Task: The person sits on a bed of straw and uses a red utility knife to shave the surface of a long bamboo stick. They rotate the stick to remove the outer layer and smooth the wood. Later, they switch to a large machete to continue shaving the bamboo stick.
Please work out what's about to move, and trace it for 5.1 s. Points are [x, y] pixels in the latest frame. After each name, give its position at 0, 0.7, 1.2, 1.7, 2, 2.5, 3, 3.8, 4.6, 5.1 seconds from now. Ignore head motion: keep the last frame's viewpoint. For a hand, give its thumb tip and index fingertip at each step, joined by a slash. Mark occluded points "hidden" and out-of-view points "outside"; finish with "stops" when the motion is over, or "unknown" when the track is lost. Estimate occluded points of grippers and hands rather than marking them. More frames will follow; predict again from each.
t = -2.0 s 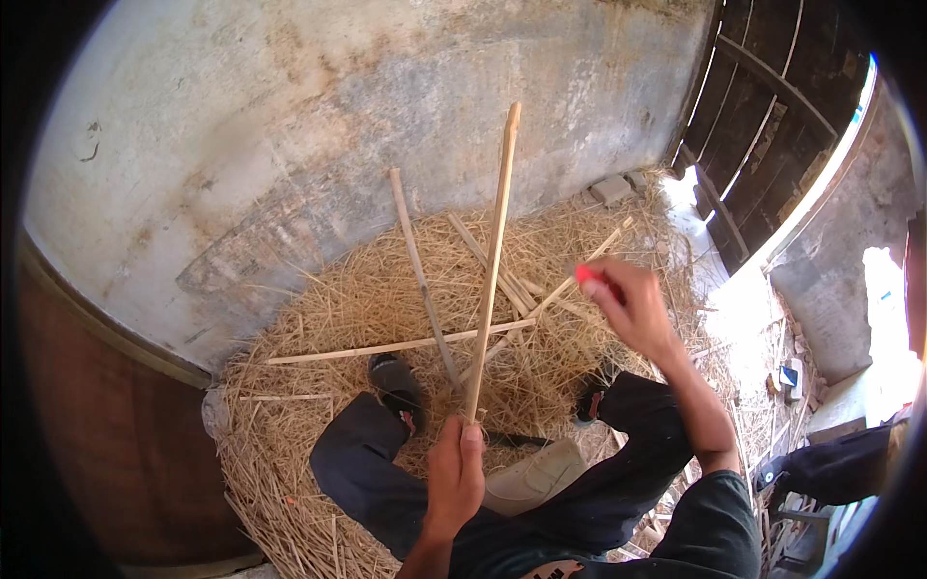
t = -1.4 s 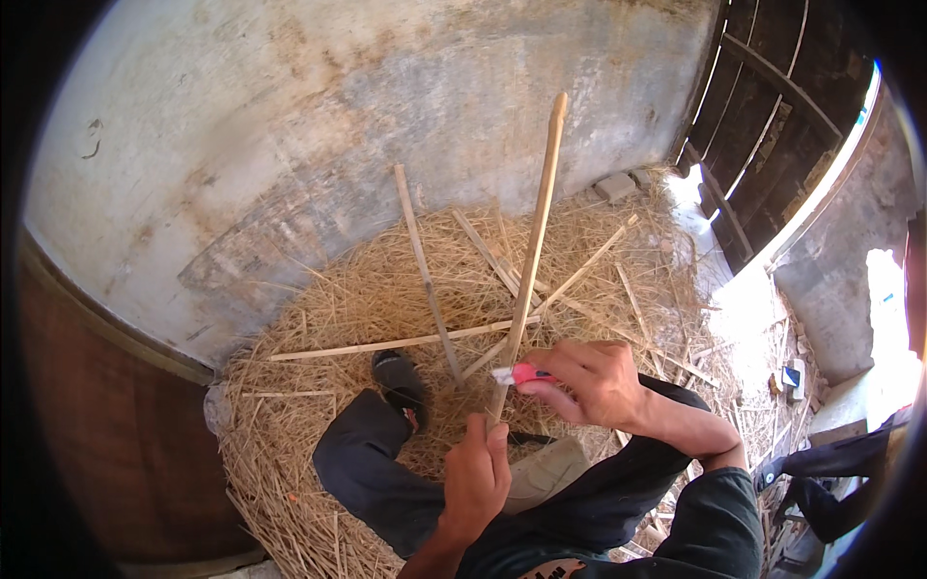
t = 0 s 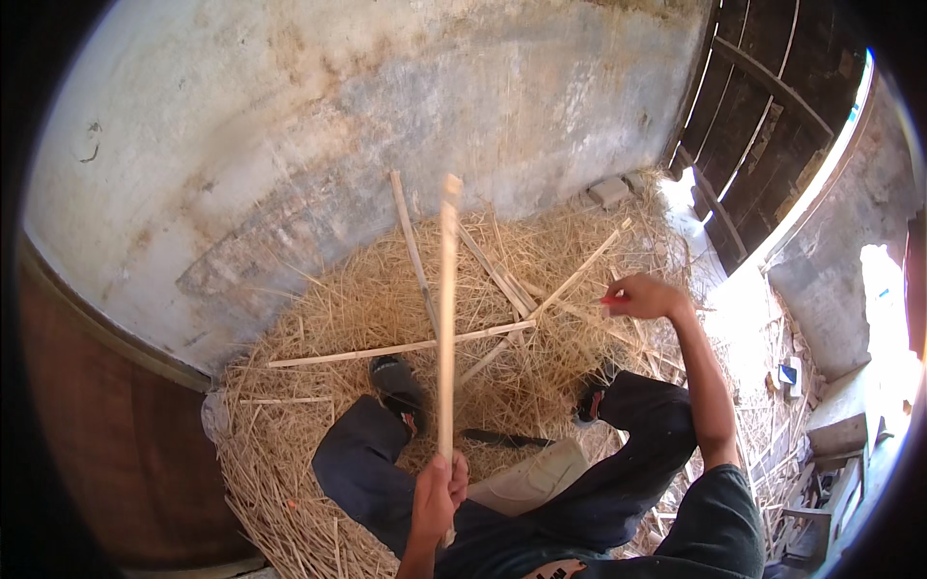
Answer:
long bamboo stick: [446, 340] [405, 362] [494, 377] [539, 297] [534, 276] [540, 269] [535, 269] [537, 298] [541, 288] [553, 316]
red utility knife: [613, 298] [531, 370] [561, 345] [570, 326] [549, 354] [549, 356] [547, 348] [562, 332] [579, 314] [603, 291]
left hand: [439, 454]/[466, 471] [556, 399]/[551, 392] [469, 402]/[455, 376] [487, 415]/[476, 410] [496, 418]/[482, 412] [504, 412]/[501, 406] [498, 413]/[496, 417] [500, 436]/[504, 444] [514, 405]/[525, 423] [505, 433]/[509, 454]
right hand: [605, 301]/[610, 294] [522, 391]/[510, 362] [560, 366]/[548, 345] [561, 341]/[563, 306] [543, 373]/[548, 344] [542, 374]/[547, 344] [542, 364]/[548, 339] [547, 344]/[551, 325] [566, 330]/[571, 302] [592, 304]/[599, 280]

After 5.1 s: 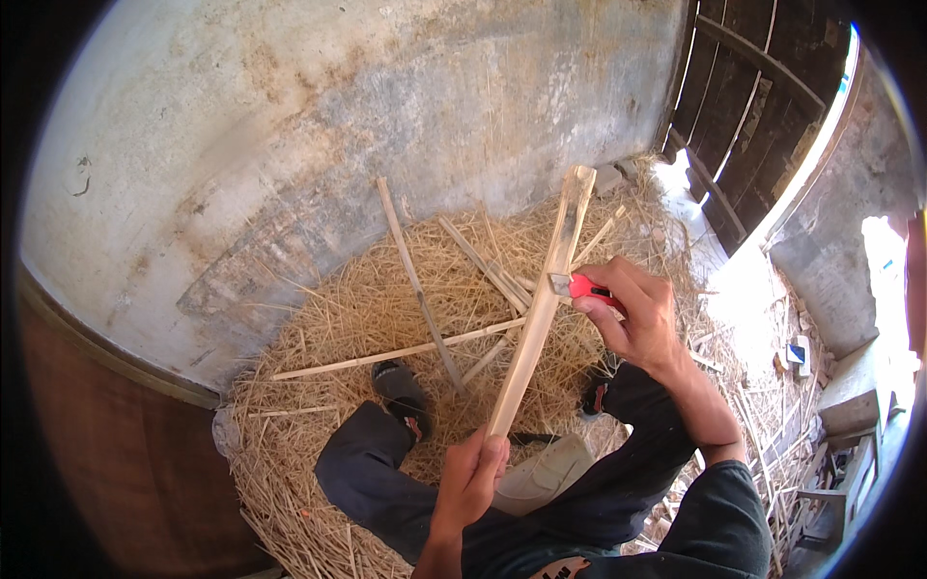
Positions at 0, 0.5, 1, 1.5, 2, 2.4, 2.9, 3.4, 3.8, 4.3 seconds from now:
long bamboo stick: [540, 316] [537, 358] [516, 341] [513, 284] [508, 284] [529, 323] [505, 311] [521, 288] [517, 296] [529, 355]
red utility knife: [585, 288] [603, 227] [602, 243] [526, 373] [524, 370] [586, 255] [577, 300] [521, 382] [518, 374] [571, 269]
left hand: [496, 436]/[503, 457] [497, 475]/[500, 497] [479, 440]/[490, 469] [494, 413]/[497, 425] [503, 409]/[496, 420] [507, 444]/[504, 456] [490, 424]/[504, 431] [494, 417]/[502, 425] [498, 419]/[498, 426] [505, 458]/[501, 463]
right hand: [575, 302]/[581, 277] [600, 237]/[601, 223] [599, 248]/[602, 248] [522, 390]/[529, 363] [525, 385]/[527, 356] [582, 264]/[586, 250] [566, 314]/[569, 293] [520, 399]/[527, 369] [518, 394]/[522, 363] [567, 277]/[574, 261]

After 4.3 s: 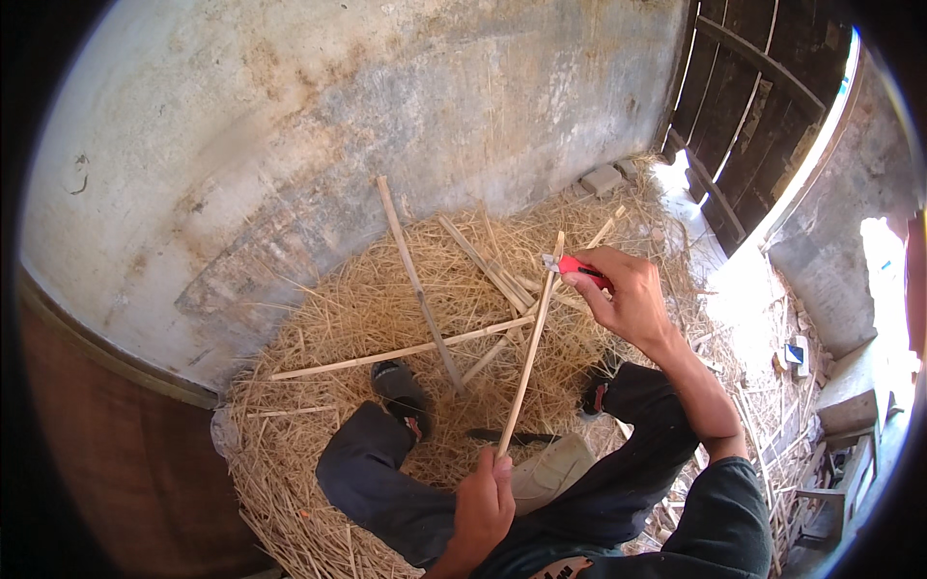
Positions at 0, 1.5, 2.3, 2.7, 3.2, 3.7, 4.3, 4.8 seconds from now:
long bamboo stick: [532, 355] [543, 299] [527, 262] [520, 274] [540, 310] [544, 339] [549, 337] [558, 328]
red utility knife: [575, 268] [610, 247] [530, 362] [528, 351] [579, 260] [601, 221] [615, 216] [632, 247]
left hand: [508, 458]/[504, 463] [487, 440]/[503, 467] [493, 430]/[487, 443] [488, 434]/[483, 445] [495, 456]/[488, 466] [488, 472]/[483, 488] [489, 470]/[484, 486] [490, 464]/[482, 471]
right hand: [571, 276]/[577, 260] [613, 257]/[597, 250] [527, 382]/[531, 349] [525, 368]/[527, 342] [571, 270]/[578, 252] [596, 227]/[604, 218] [611, 222]/[609, 220] [647, 216]/[611, 227]

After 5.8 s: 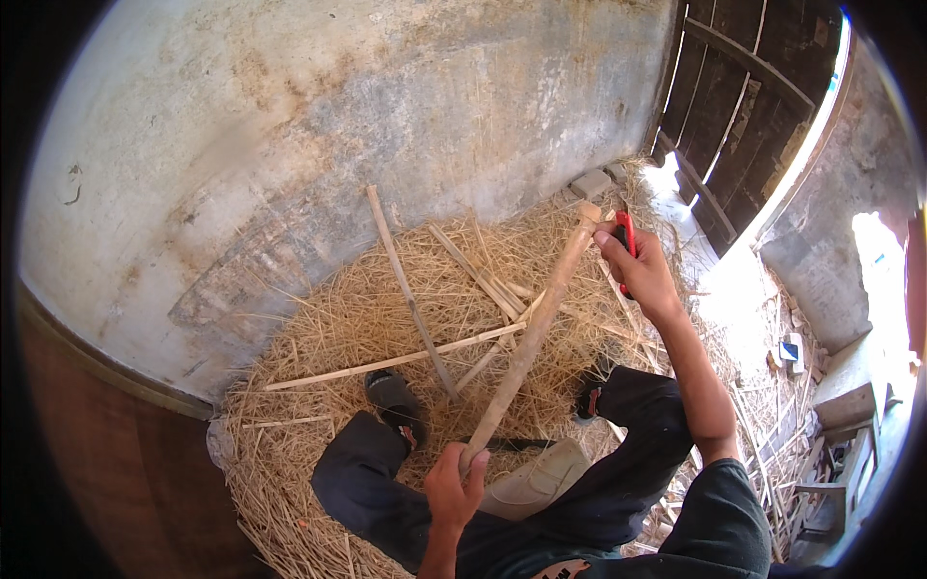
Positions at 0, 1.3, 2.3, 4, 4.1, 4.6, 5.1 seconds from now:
long bamboo stick: [532, 342] [386, 417] [468, 392] [508, 289] [508, 289] [505, 294] [537, 337]
red utility knife: [626, 243] [561, 341] [600, 282] [518, 377] [518, 377] [514, 381] [589, 264]
left hand: [486, 452]/[472, 457] [443, 410]/[457, 395] [442, 447]/[424, 432] [484, 433]/[488, 424] [484, 433]/[487, 425] [479, 443]/[481, 435] [494, 468]/[499, 462]
right hand: [598, 237]/[591, 241] [542, 366]/[523, 315] [568, 305]/[565, 256] [522, 392]/[521, 360] [522, 392]/[521, 360] [518, 396]/[519, 361] [578, 278]/[584, 254]

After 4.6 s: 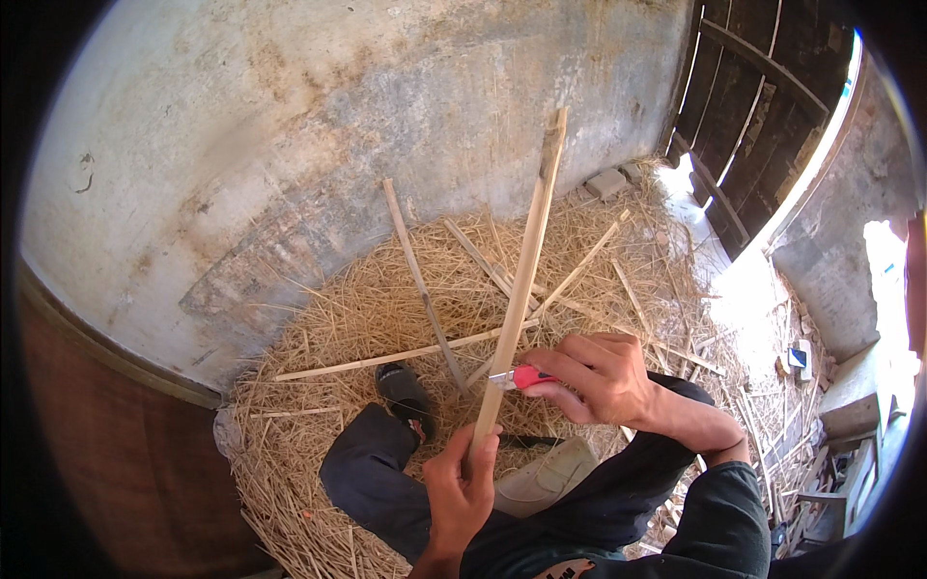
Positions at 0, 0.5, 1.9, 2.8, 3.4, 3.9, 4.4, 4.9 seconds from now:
long bamboo stick: [521, 289] [551, 333] [525, 285] [527, 305] [555, 367] [512, 323] [523, 288] [524, 287]
red utility knife: [529, 376] [606, 261] [535, 379] [552, 340] [613, 220] [627, 287] [548, 354] [535, 373]
left hand: [491, 437]/[493, 430] [505, 463]/[509, 457] [509, 435]/[499, 427] [508, 441]/[500, 437] [519, 485]/[512, 477] [484, 448]/[503, 457] [496, 432]/[516, 441] [503, 431]/[503, 438]
right hand: [532, 391]/[534, 356] [595, 275]/[601, 251] [533, 396]/[537, 367] [547, 358]/[548, 333] [617, 228]/[616, 220] [622, 290]/[633, 285] [549, 367]/[550, 339] [533, 392]/[537, 360]

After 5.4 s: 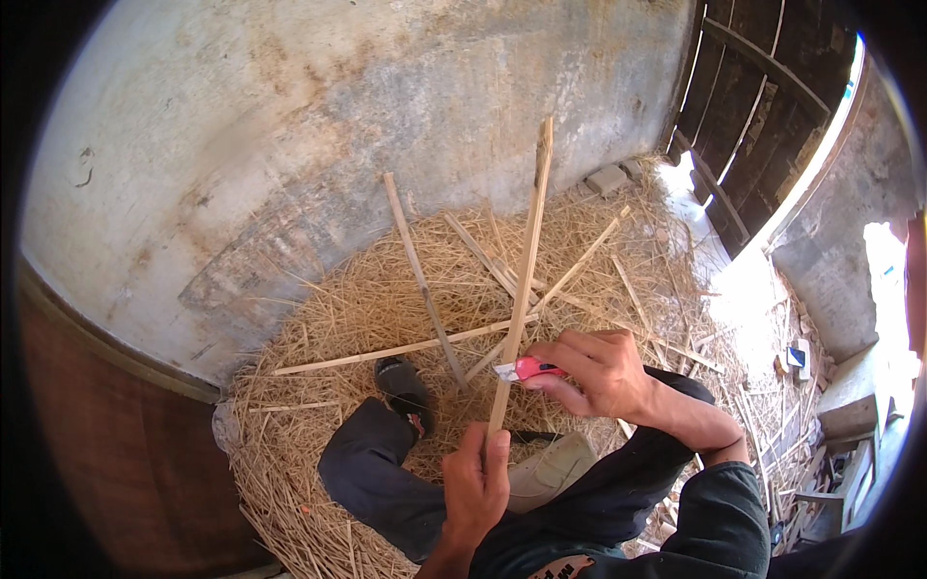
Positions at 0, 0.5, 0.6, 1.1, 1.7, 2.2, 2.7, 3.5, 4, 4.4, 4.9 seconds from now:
long bamboo stick: [523, 287] [540, 319] [539, 321] [550, 310] [546, 349] [541, 354] [528, 372] [533, 295] [532, 299] [538, 345] [524, 374]
red utility knife: [532, 368] [574, 292] [573, 292] [584, 307] [612, 269] [609, 265] [686, 186] [539, 368] [551, 340] [596, 268] [654, 206]
left hand: [503, 432]/[500, 444] [506, 453]/[504, 466] [506, 456]/[506, 464] [524, 409]/[524, 385] [512, 429]/[504, 406] [508, 437]/[505, 415] [495, 450]/[498, 433] [509, 413]/[508, 395] [510, 420]/[509, 403] [508, 449]/[512, 433] [497, 463]/[506, 454]
right hand: [533, 386]/[535, 354] [569, 306]/[574, 284] [569, 307]/[574, 283] [576, 322]/[581, 295] [601, 283]/[610, 262] [602, 276]/[612, 254] [677, 194]/[675, 189] [536, 384]/[541, 355] [549, 357]/[551, 330] [589, 278]/[596, 259] [650, 214]/[649, 205]

